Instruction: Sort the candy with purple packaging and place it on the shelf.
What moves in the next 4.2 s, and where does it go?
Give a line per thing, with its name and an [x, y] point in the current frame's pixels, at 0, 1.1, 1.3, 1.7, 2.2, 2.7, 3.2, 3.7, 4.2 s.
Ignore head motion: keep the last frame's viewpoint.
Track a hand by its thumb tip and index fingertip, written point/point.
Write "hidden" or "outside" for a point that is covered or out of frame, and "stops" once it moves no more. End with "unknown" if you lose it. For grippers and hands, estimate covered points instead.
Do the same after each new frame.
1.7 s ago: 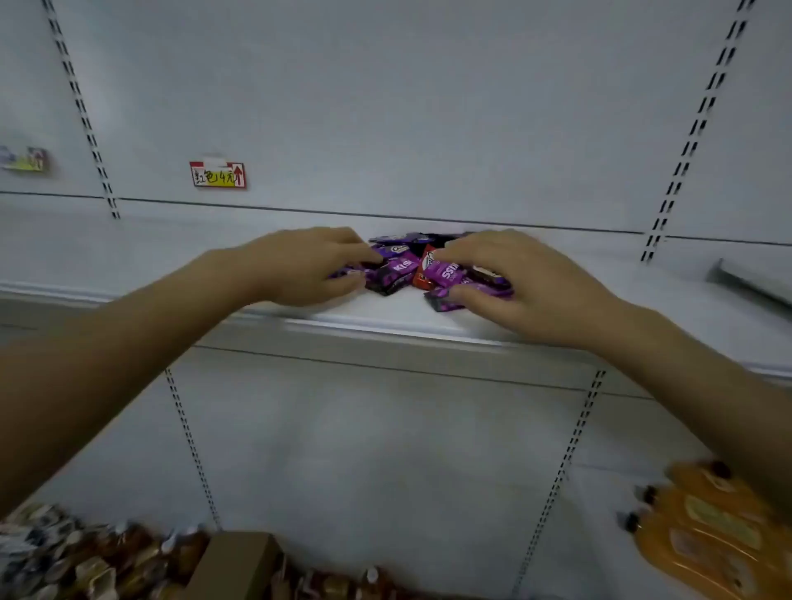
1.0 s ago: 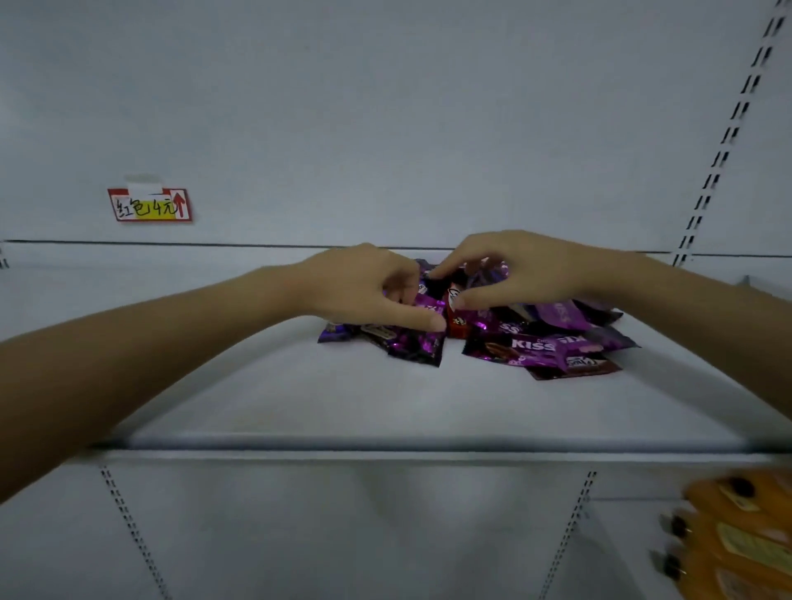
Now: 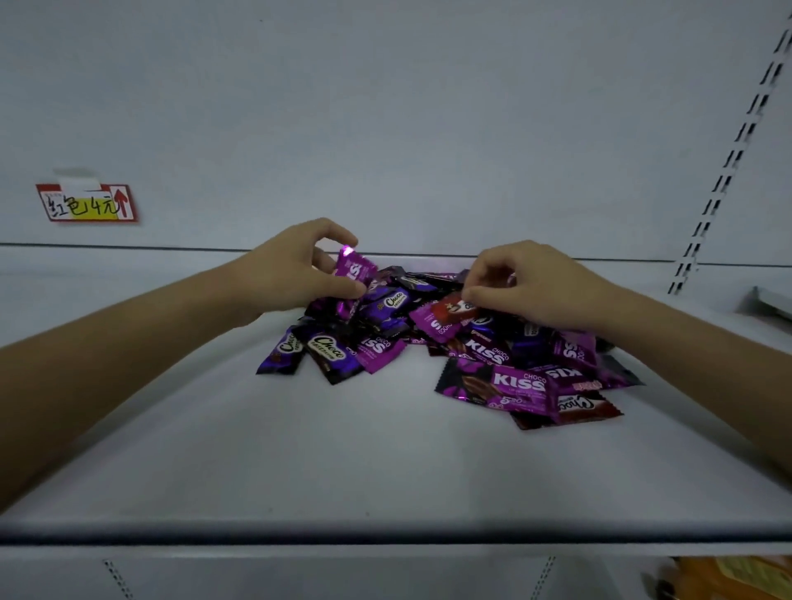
bunch of purple Choco candies: hidden [356, 263] [357, 289] [343, 291] [330, 296] [335, 248] [356, 285] [341, 253] [333, 265]
bunch of purple Choco candies: hidden [455, 275] [434, 245] [426, 284] [434, 284] [444, 241] [456, 247] [430, 286] [426, 282]
left hand: [367, 293]/[362, 255] [358, 282]/[372, 282] [357, 310]/[385, 299] [358, 314]/[359, 301] [351, 287]/[329, 299] [343, 285]/[341, 281] [381, 310]/[355, 310] [363, 261]/[368, 268] [362, 276]/[341, 279]
right hand: [458, 296]/[462, 299] [441, 286]/[430, 279] [440, 244]/[425, 220] [428, 288]/[402, 277] [416, 310]/[417, 293] [425, 263]/[436, 251] [443, 257]/[460, 265] [420, 299]/[437, 298] [412, 305]/[421, 302]

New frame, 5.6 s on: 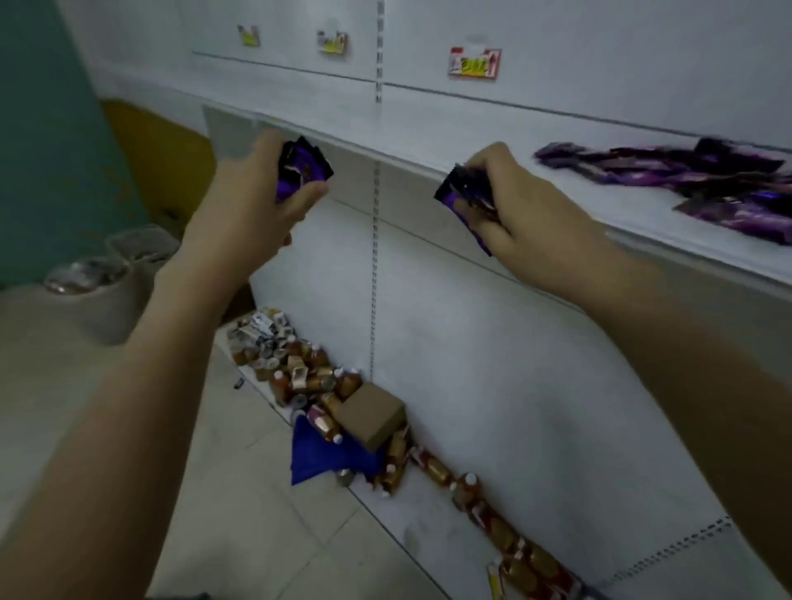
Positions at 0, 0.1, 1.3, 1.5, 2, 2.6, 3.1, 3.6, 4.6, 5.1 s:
bunch of purple Choco candies: [302, 167] [231, 231] [21, 330] outside [3, 52] [159, 42] [212, 82] [217, 89] [208, 87] [198, 77]
bunch of purple Choco candies: [467, 198] [396, 253] [168, 304] [134, 248] [54, 46] [203, 56] [233, 80] [235, 88] [230, 89] [213, 81]
left hand: [328, 182]/[294, 167] [253, 245]/[212, 228] [30, 326]/[9, 327] [10, 259]/outside [3, 50]/outside [161, 43]/[165, 38] [208, 86]/[230, 78] [214, 84]/[232, 87] [210, 81]/[223, 85] [198, 79]/[219, 79]
right hand: [459, 206]/[469, 184] [388, 262]/[398, 244] [164, 310]/[171, 305] [131, 252]/[138, 248] [50, 49]/[61, 45] [194, 57]/[202, 57] [219, 83]/[238, 67] [225, 81]/[235, 88] [223, 82]/[229, 85] [200, 76]/[215, 74]

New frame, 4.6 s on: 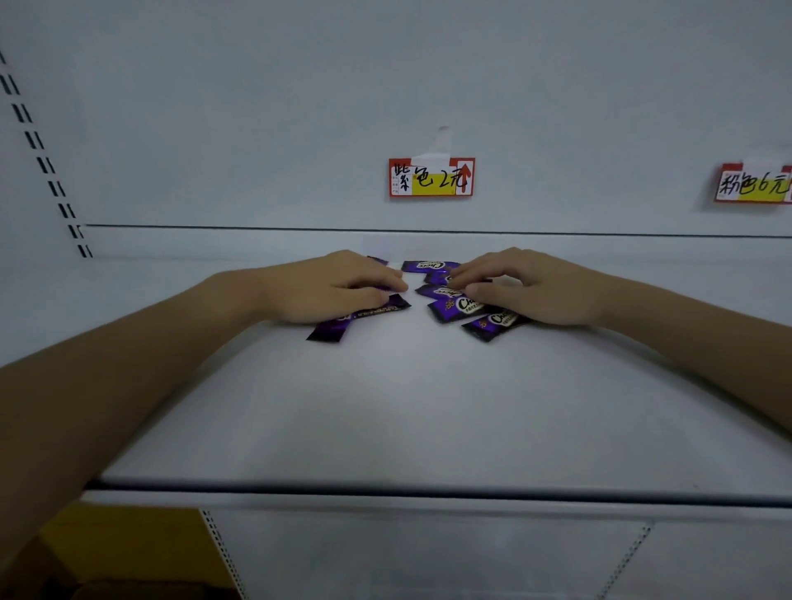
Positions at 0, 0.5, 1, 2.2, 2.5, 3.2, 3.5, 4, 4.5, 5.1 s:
left hand: [386, 297]/[409, 293] [408, 311]/[425, 286] [414, 212]/[419, 180] outside outside outside outside unknown
right hand: [464, 293]/[445, 291] [466, 311]/[432, 281] [474, 257]/[463, 217] unknown

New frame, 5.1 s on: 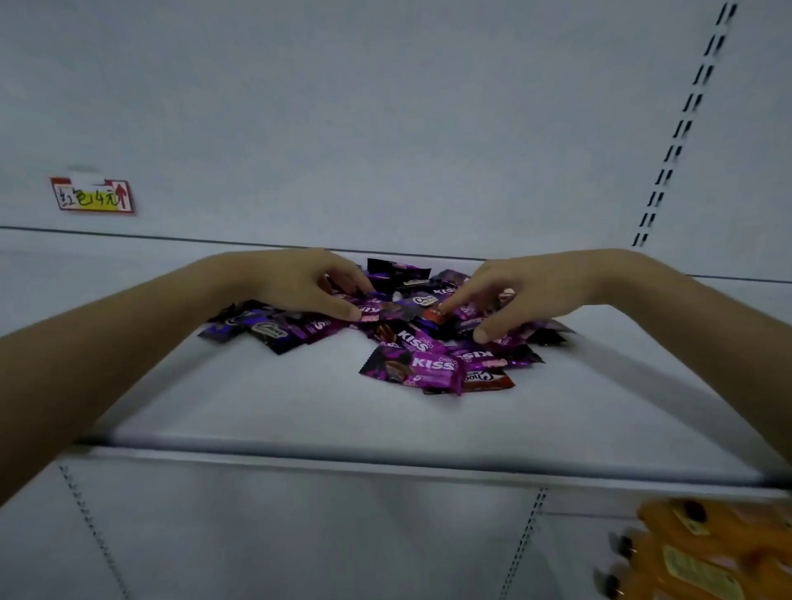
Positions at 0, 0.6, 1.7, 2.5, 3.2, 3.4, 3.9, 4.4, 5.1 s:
handful of purple Choco candies: hidden hidden hidden [351, 264] [347, 286] [354, 276] [402, 287] [344, 254] [364, 244]
handful of purple Choco candies: hidden hidden hidden [451, 286] [447, 311] [437, 307] [466, 300] [457, 275] [473, 260]
left hand: [362, 316]/[376, 297] [331, 255]/[342, 255] [387, 290]/[389, 285] [369, 287]/[369, 274] [361, 335]/[375, 317] [373, 312]/[384, 301] [422, 326]/[397, 316] [351, 270]/[360, 273] [375, 246]/[371, 250]
right hand: [466, 345]/[430, 320] [437, 297]/[424, 291] [415, 331]/[411, 308] [457, 290]/[454, 285] [431, 336]/[400, 316] [424, 315]/[415, 313] [449, 315]/[435, 313] [442, 295]/[462, 296] [451, 281]/[463, 282]

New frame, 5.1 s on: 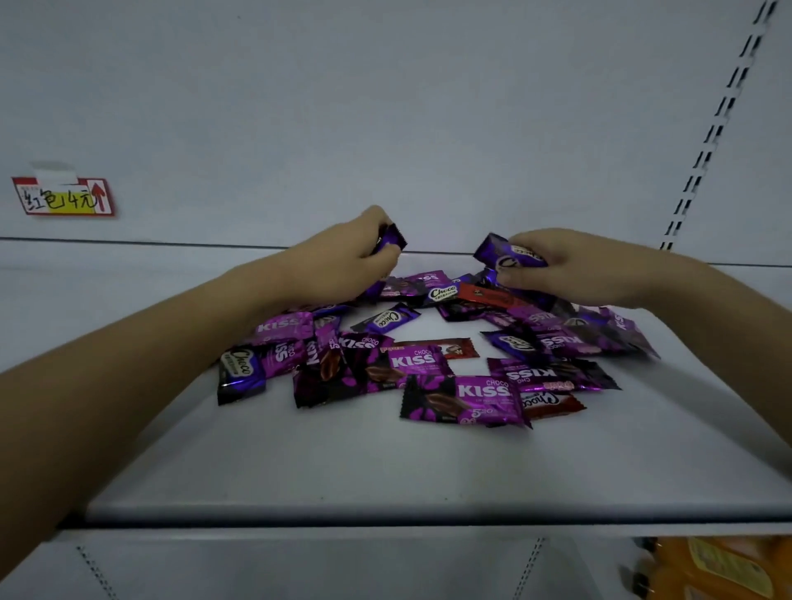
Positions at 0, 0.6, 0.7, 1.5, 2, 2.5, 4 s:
handful of purple Choco candies: [387, 244] [392, 294] [387, 273] [316, 273] [330, 282] [372, 275] [376, 252]
handful of purple Choco candies: [510, 257] [519, 263] [521, 291] [482, 329] [476, 290] [479, 267] [460, 276]
left hand: [401, 246]/[394, 249] [416, 326]/[388, 316] [415, 298]/[392, 293] [324, 313]/[310, 279] [327, 307]/[326, 279] [377, 295]/[378, 282] [377, 273]/[373, 249]
right hand: [488, 282]/[496, 281] [498, 280]/[510, 290] [499, 309]/[510, 318] [467, 353]/[468, 338] [451, 307]/[458, 297] [454, 283]/[466, 260] [447, 288]/[453, 283]

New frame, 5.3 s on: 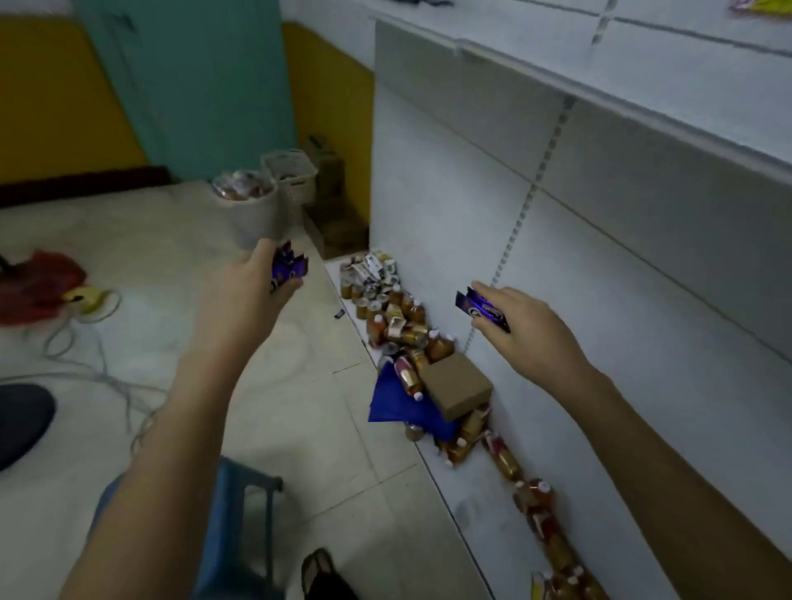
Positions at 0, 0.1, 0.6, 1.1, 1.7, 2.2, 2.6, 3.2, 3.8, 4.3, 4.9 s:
handful of purple Choco candies: [288, 265] [253, 293] [199, 289] [218, 214] [204, 80] outside outside outside outside hidden hidden
handful of purple Choco candies: [483, 308] [446, 313] [344, 294] [325, 213] [284, 91] outside outside outside outside hidden hidden
left hand: [299, 281]/[277, 261] [263, 304]/[241, 295] [206, 292]/[187, 288] [225, 212]/[211, 211] [211, 84]/[200, 79] outside outside [391, 2]/outside outside [272, 121]/[281, 124] [301, 274]/[305, 276]
right hand: [474, 317]/[472, 280] [438, 320]/[434, 291] [339, 296]/[334, 283] [321, 214]/[318, 207] [279, 94]/[280, 82] outside outside outside outside [277, 163]/[296, 167] [307, 295]/[318, 299]

